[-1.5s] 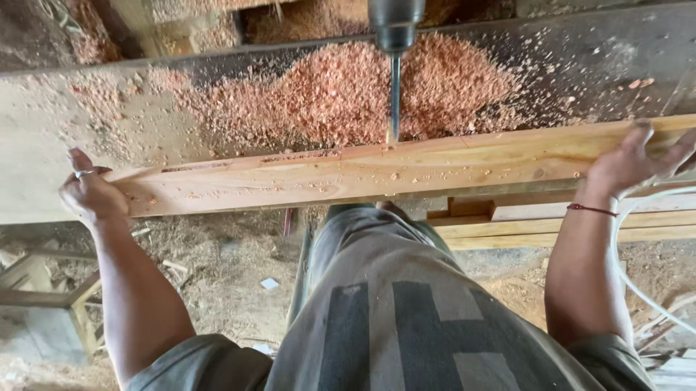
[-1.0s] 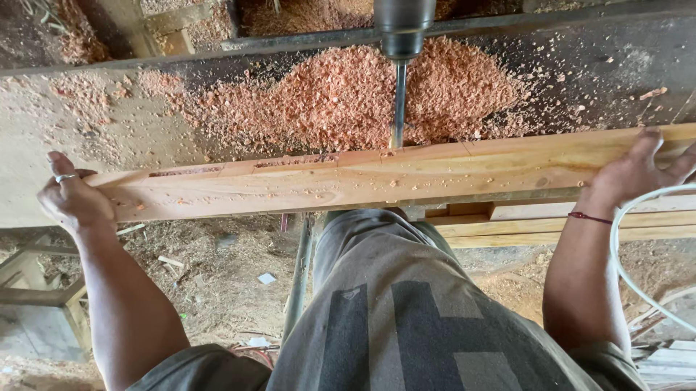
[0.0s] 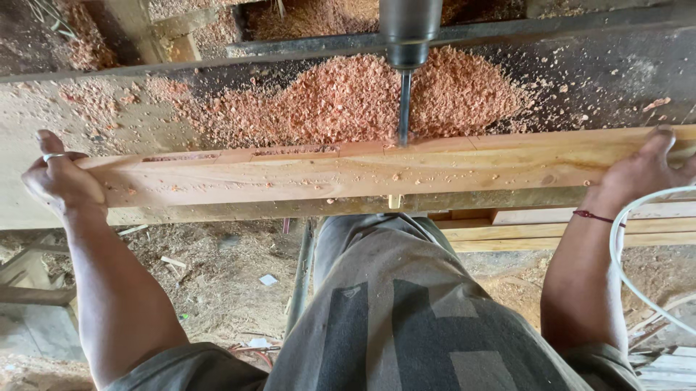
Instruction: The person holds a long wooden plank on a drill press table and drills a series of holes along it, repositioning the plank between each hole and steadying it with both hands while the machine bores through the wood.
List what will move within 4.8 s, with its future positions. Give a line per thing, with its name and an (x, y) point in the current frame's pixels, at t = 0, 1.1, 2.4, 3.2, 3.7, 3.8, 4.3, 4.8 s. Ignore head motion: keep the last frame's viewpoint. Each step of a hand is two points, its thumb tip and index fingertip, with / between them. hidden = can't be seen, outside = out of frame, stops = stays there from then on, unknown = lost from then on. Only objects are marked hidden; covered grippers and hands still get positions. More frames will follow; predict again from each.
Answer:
long wooden plank with slots: (389, 171) (413, 226) (393, 204) (397, 219) (389, 208) (388, 206) (385, 201) (383, 188)
left hand: (37, 132)/(58, 155) (88, 202)/(123, 220) (62, 169)/(90, 189) (52, 198)/(94, 217) (51, 186)/(88, 205) (45, 185)/(80, 202) (42, 172)/(70, 188) (18, 144)/(51, 153)
right hand: (666, 131)/outside (661, 188)/outside (656, 166)/outside (648, 178)/outside (641, 168)/outside (644, 166)/outside (645, 165)/outside (648, 160)/outside

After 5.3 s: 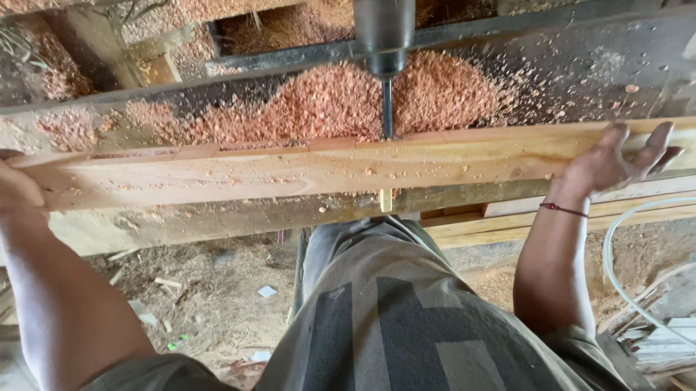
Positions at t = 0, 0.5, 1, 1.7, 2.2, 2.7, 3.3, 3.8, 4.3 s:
long wooden plank with slots: (364, 167) (371, 171) (372, 198) (360, 183) (356, 173) (353, 163) (349, 146) (351, 172) (349, 167)
left hand: outside/(20, 142) outside/(33, 204) (229, 209)/(215, 202) (243, 199)/(226, 186) (247, 193)/(223, 176) (242, 178)/(216, 161) (231, 158)/(208, 140) (244, 189)/(222, 175) (238, 180)/(217, 168)
right hand: (619, 127)/(674, 121) (628, 103)/(676, 91) (555, 159)/(573, 133) (524, 148)/(529, 138) (523, 138)/(528, 134) (526, 128)/(529, 124) (529, 115)/(530, 113) (513, 142)/(519, 131) (510, 133)/(517, 124)

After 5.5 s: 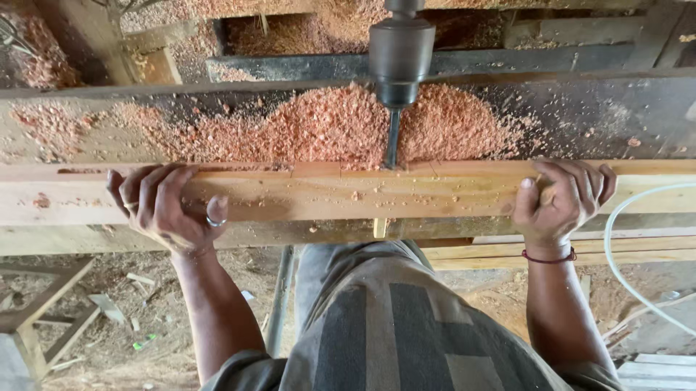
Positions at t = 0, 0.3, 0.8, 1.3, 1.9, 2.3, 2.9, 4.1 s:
long wooden plank with slots: (350, 192) (350, 219) (343, 219) (344, 213) (341, 186) (345, 207) (337, 212) (338, 188)
left hand: (220, 192)/(190, 168) (225, 223)/(201, 199) (225, 227)/(200, 204) (224, 221)/(199, 200) (213, 189)/(185, 167) (216, 214)/(192, 191) (216, 220)/(192, 201) (208, 195)/(184, 176)
right hand: (532, 173)/(534, 164) (523, 203)/(527, 191) (511, 203)/(516, 191) (511, 197)/(517, 186) (518, 174)/(522, 167) (514, 191)/(522, 183) (500, 196)/(509, 185) (504, 173)/(513, 166)

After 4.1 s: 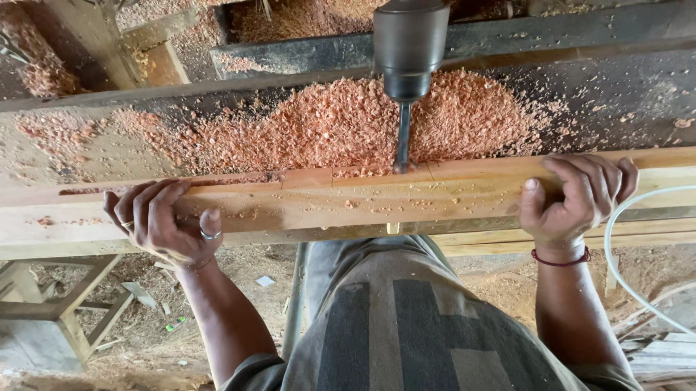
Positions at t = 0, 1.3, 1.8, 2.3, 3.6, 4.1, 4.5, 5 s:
long wooden plank with slots: (348, 197) (348, 217) (348, 211) (352, 195) (343, 218) (345, 211) (342, 208) (344, 200)
left hand: (212, 211)/(188, 188) (213, 232)/(190, 210) (212, 228)/(188, 207) (206, 213)/(180, 188) (207, 232)/(183, 209) (206, 228)/(182, 204) (204, 224)/(180, 201) (199, 217)/(176, 192)
right hand: (533, 174)/(543, 165) (521, 194)/(533, 182) (522, 189)/(533, 177) (526, 173)/(538, 164) (511, 196)/(525, 183) (513, 191)/(526, 179) (511, 187)/(524, 176) (517, 177)/(528, 166)

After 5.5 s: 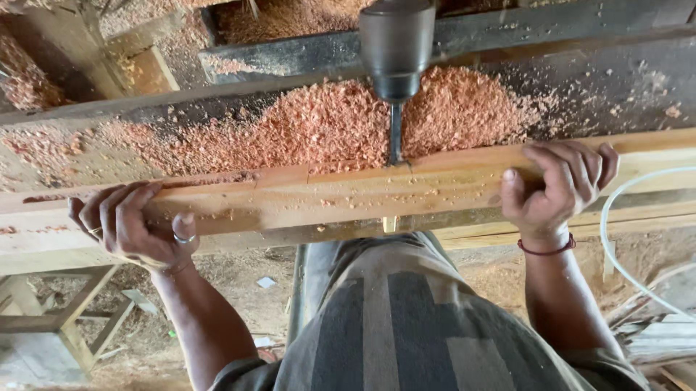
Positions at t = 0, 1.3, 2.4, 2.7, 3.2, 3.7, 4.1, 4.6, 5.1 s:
long wooden plank with slots: (337, 195) (337, 220) (337, 217) (339, 216) (339, 211) (333, 205) (332, 193) (337, 216) (352, 235)
left hand: (186, 215)/(159, 190) (193, 243)/(169, 222) (195, 240)/(167, 216) (193, 240)/(168, 216) (190, 238)/(165, 212) (183, 232)/(159, 203) (176, 215)/(150, 188) (174, 228)/(149, 207) outside
right hand: (510, 164)/(524, 152) (494, 193)/(509, 180) (493, 191)/(507, 176) (493, 189)/(508, 175) (494, 187)/(509, 173) (493, 182)/(507, 169) (496, 170)/(511, 159) (506, 195)/(523, 178) outside

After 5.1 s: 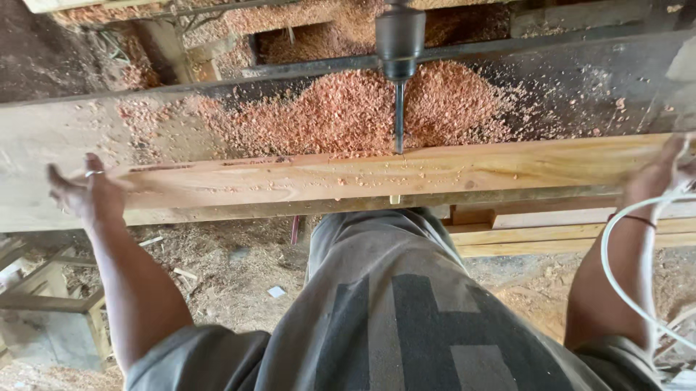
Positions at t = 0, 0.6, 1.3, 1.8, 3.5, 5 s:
long wooden plank with slots: (364, 177) (388, 172) (384, 164) (389, 163) (415, 155) (387, 145)
left hand: (90, 163)/(40, 167) (96, 163)/(63, 174) (99, 162)/(65, 178) (111, 165)/(77, 173) (156, 162)/(122, 171) (99, 141)/(63, 139)
right hand: (678, 124)/outside (695, 120)/(694, 133) outside outside outside outside

